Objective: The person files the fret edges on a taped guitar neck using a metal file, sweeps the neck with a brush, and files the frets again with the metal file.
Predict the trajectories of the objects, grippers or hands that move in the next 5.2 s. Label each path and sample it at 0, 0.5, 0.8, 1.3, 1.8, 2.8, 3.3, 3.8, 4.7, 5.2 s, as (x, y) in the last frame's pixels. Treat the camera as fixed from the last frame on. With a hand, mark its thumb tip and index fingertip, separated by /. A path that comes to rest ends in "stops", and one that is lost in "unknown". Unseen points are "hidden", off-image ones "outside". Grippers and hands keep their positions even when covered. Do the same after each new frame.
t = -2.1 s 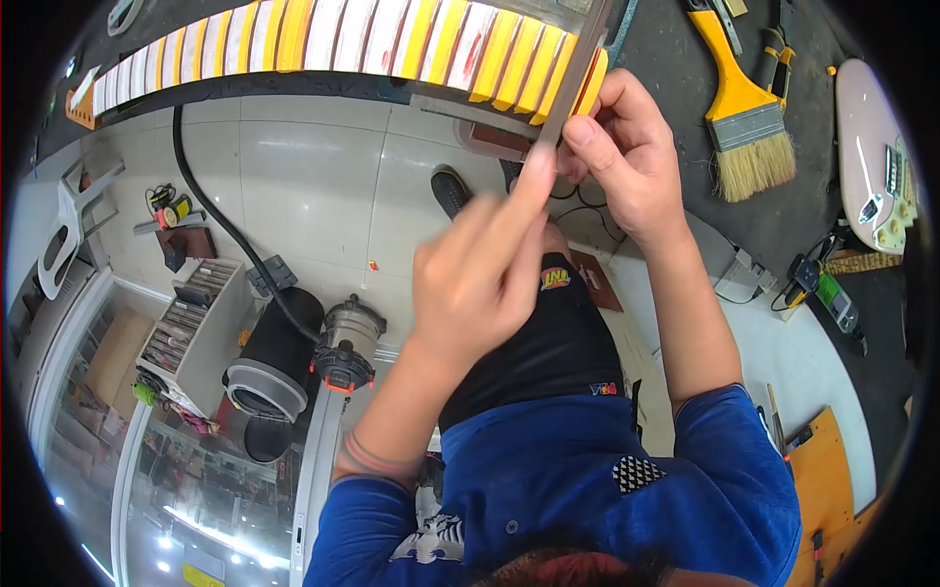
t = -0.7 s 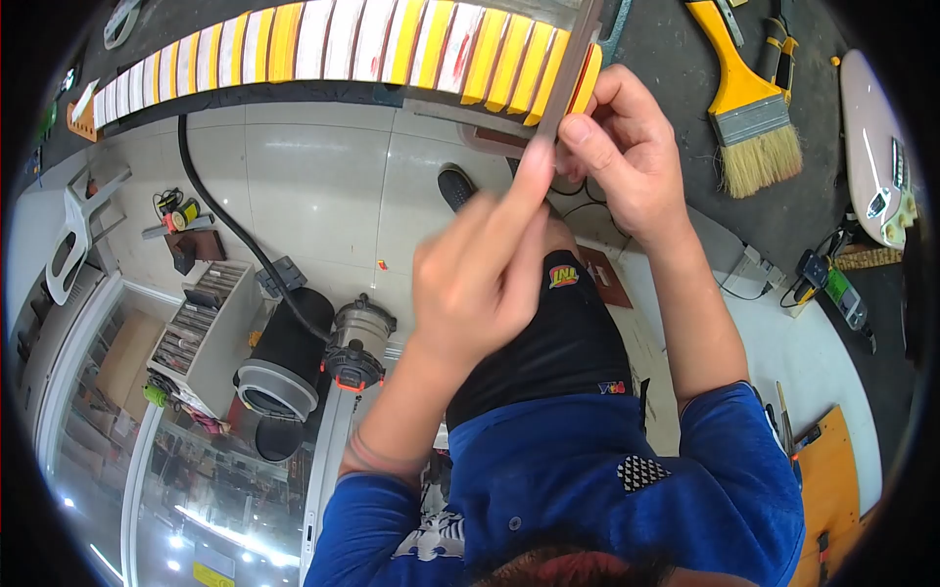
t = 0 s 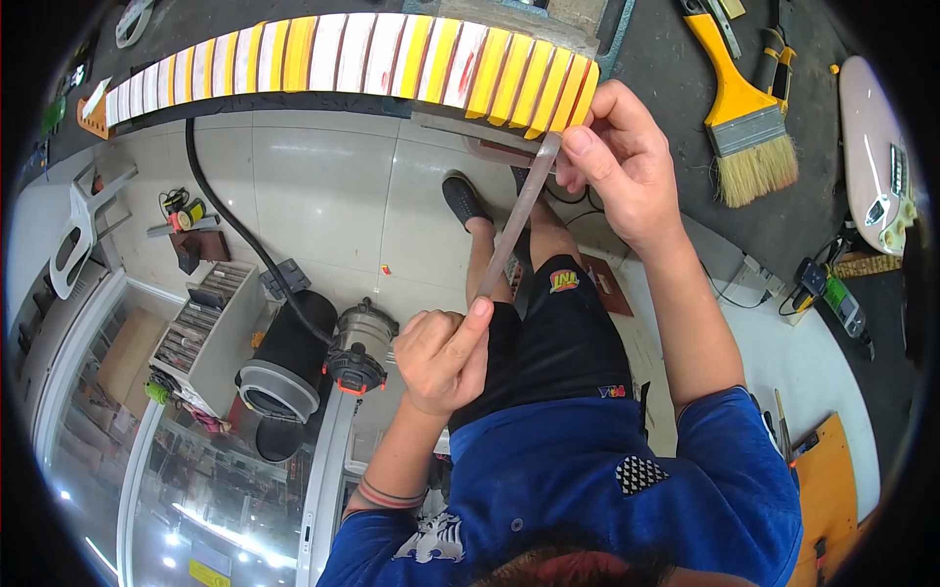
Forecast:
metal file with wooden handle: (514, 227) (556, 103) (518, 207) (518, 205) (520, 198) (543, 137) (556, 100) (574, 53) (569, 69) (571, 66)
left hand: (480, 321)/(488, 294) (520, 241)/(540, 178) (480, 307)/(500, 267) (489, 312)/(506, 269) (490, 317)/(502, 276) (508, 271)/(528, 214) (524, 229)/(544, 166) (533, 202)/(556, 137) stops
right hand: (559, 135)/(570, 135) (562, 127)/(571, 136) (556, 119)/(572, 138) (557, 117)/(573, 136) (560, 117)/(576, 139) (560, 114)/(570, 133) (554, 130)/(568, 134) (554, 126)/(568, 131) (555, 130)/(569, 133) (556, 134)/(576, 138)

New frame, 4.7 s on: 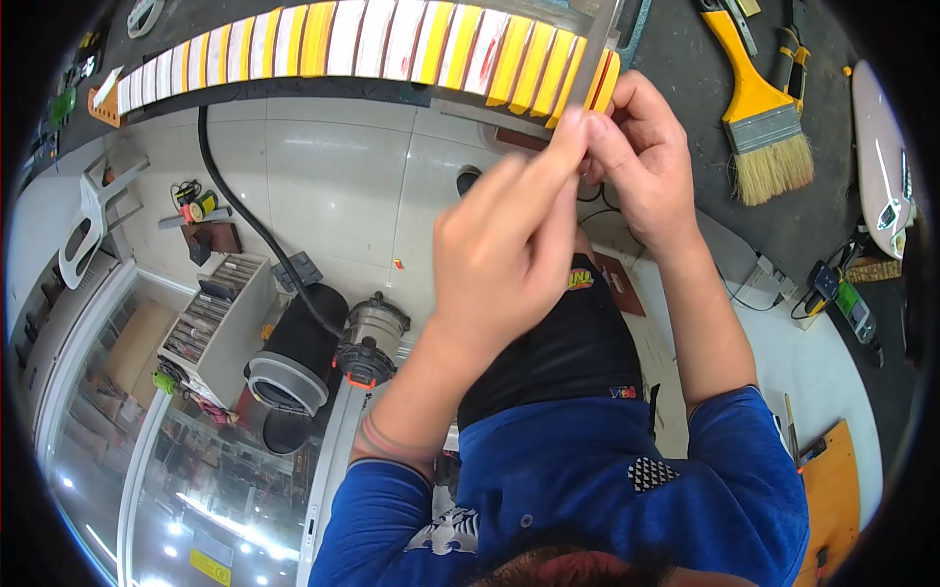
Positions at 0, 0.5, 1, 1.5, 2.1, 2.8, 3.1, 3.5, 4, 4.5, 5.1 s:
metal file with wooden handle: (590, 59) (592, 55) (583, 78) (565, 129) (532, 210) (569, 115) (535, 204) (544, 186) (537, 204) (546, 170) (462, 162)
left hand: (544, 200)/(568, 132) (548, 196)/(574, 130) (544, 202)/(563, 144) (529, 248)/(542, 201) (494, 306)/(506, 278) (528, 240)/(544, 193) (494, 298)/(509, 262) (500, 290)/(511, 257) (488, 304)/(501, 275) (497, 280)/(516, 245) (411, 138)/(426, 73)

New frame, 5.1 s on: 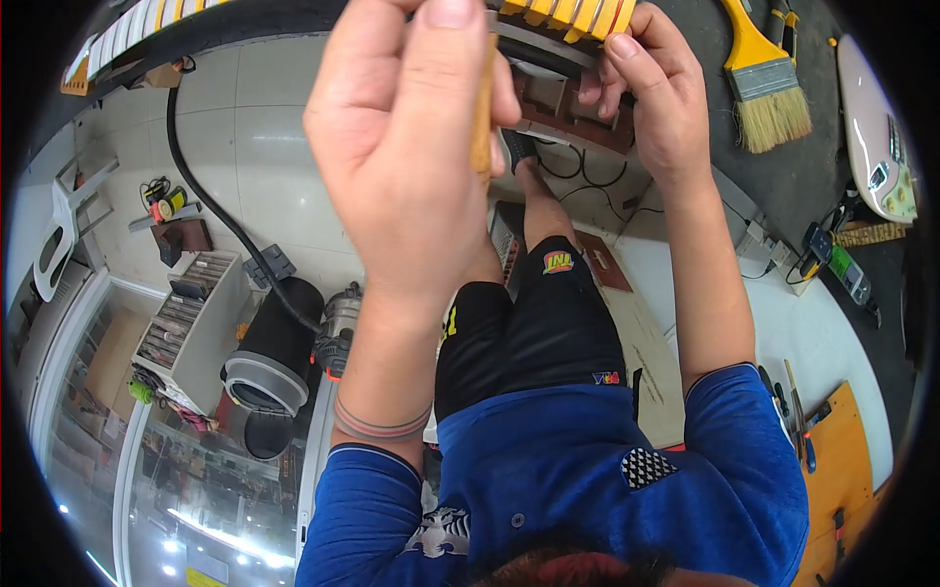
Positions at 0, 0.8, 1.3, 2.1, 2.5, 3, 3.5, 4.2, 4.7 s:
metal file with wooden handle: (486, 44) (513, 81) (538, 112) (545, 128) (563, 83) (554, 118) (551, 129) outside (218, 404)
yellow-handled paintbrush: (758, 62) (758, 62) (758, 62) (758, 62) (758, 62) (758, 62) (758, 62) (758, 62) outside
left hand: outside (508, 153)/(474, 73) (482, 250)/(496, 201) (508, 251)/(531, 197) (517, 226)/(544, 168) (516, 245)/(538, 190) (515, 253)/(538, 198) (593, 67)/outside (341, 507)/(268, 442)
right hand: (613, 34)/(607, 41) (613, 40)/(603, 49) (607, 35)/(608, 53) (598, 23)/(608, 53) (602, 19)/(601, 44) (602, 21)/(606, 50) (603, 20)/(608, 52) (606, 23)/(608, 55) (744, 19)/(761, 3)

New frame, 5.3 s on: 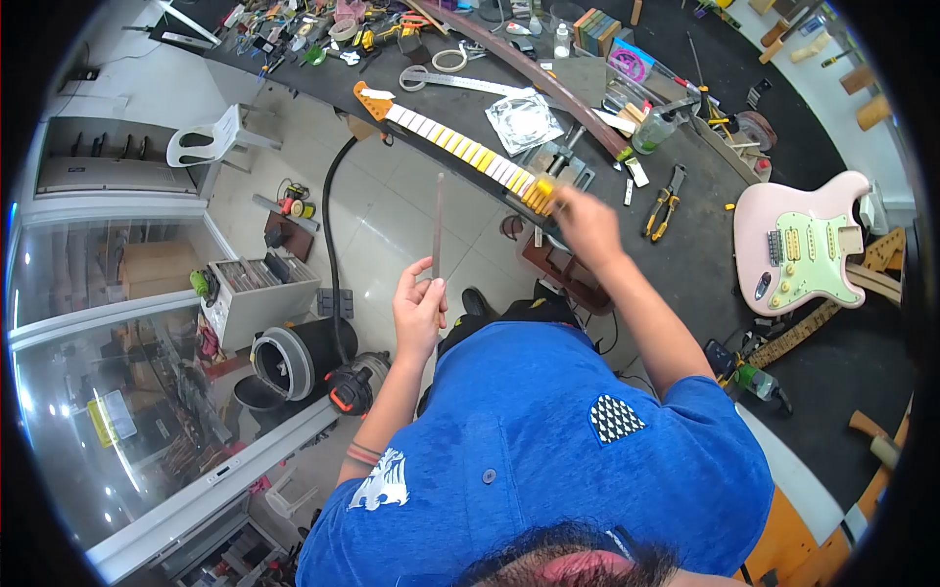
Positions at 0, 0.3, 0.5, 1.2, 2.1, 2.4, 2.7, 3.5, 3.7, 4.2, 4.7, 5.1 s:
metal file with wooden handle: (438, 238) (410, 242) (370, 250) (325, 276) (529, 213) (536, 219) (533, 243) (560, 196) (545, 228) (542, 235) (538, 240) (553, 216)
yellow-handled paintbrush: (549, 197) (542, 210) (473, 235) (371, 222) (640, 248) stops
left hand: (440, 281)/(432, 262) (412, 281)/(409, 259) (360, 273)/(369, 252) (318, 298)/(329, 269) (510, 247)/(514, 225) (514, 253)/(518, 234) (505, 278)/(510, 257) (544, 225)/(550, 204) (519, 263)/(526, 243) (517, 265)/(526, 244) (515, 271)/(523, 246) (530, 252)/(537, 227)
right hand: (557, 208)/(558, 194) (550, 226)/(546, 215) (474, 235)/(479, 228) (367, 235)/(371, 223) (592, 207)/(597, 200) (554, 211)/(555, 217) stops

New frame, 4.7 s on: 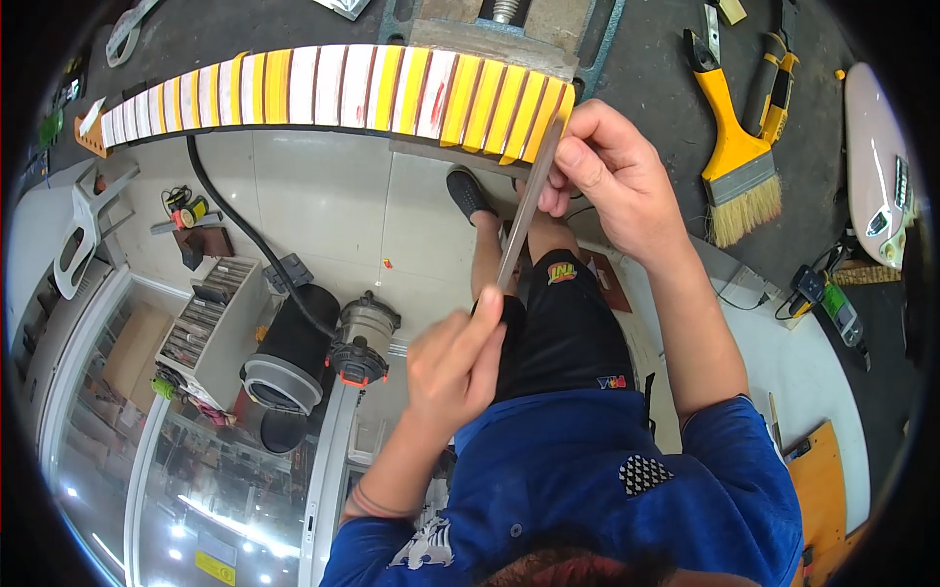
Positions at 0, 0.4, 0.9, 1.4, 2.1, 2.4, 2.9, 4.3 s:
metal file with wooden handle: (523, 217) (549, 147) (537, 182) (529, 203) (566, 87) (517, 227) (528, 197) (543, 167)
left hand: (495, 318)/(496, 275) (516, 272)/(518, 218) (496, 304)/(501, 261) (495, 307)/(496, 269) (520, 237)/(529, 176) (484, 320)/(487, 287) (492, 295)/(499, 256) (512, 285)/(508, 238)

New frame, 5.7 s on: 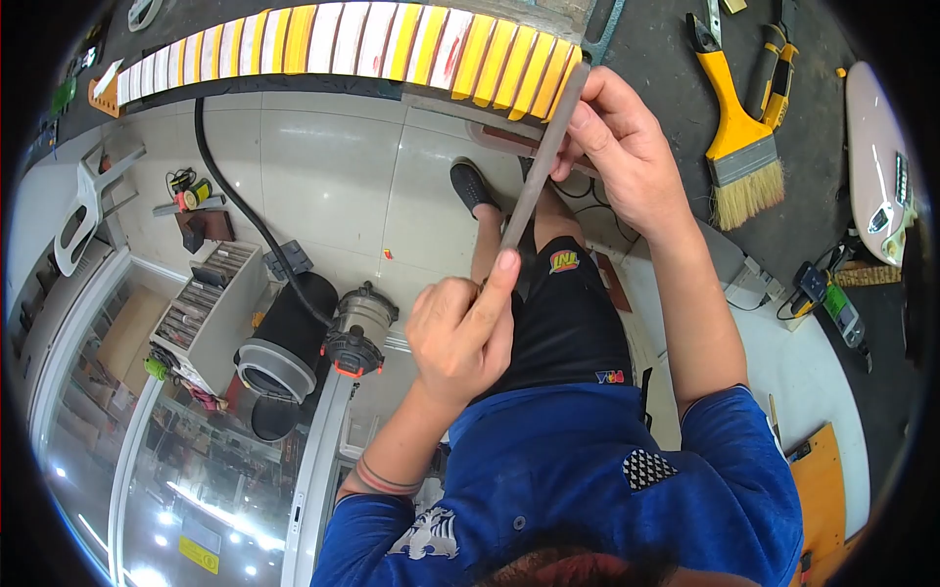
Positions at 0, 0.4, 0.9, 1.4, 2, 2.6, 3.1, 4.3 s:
metal file with wooden handle: (538, 173) (570, 60) (573, 47) (574, 42) (549, 107) (520, 181) (531, 165) (546, 121)
left hand: (492, 289)/(509, 247) (538, 190)/(560, 118) (539, 183)/(565, 112) (540, 169)/(566, 100) (512, 240)/(527, 183) (487, 292)/(504, 243) (493, 289)/(509, 238) (507, 245)/(523, 197)

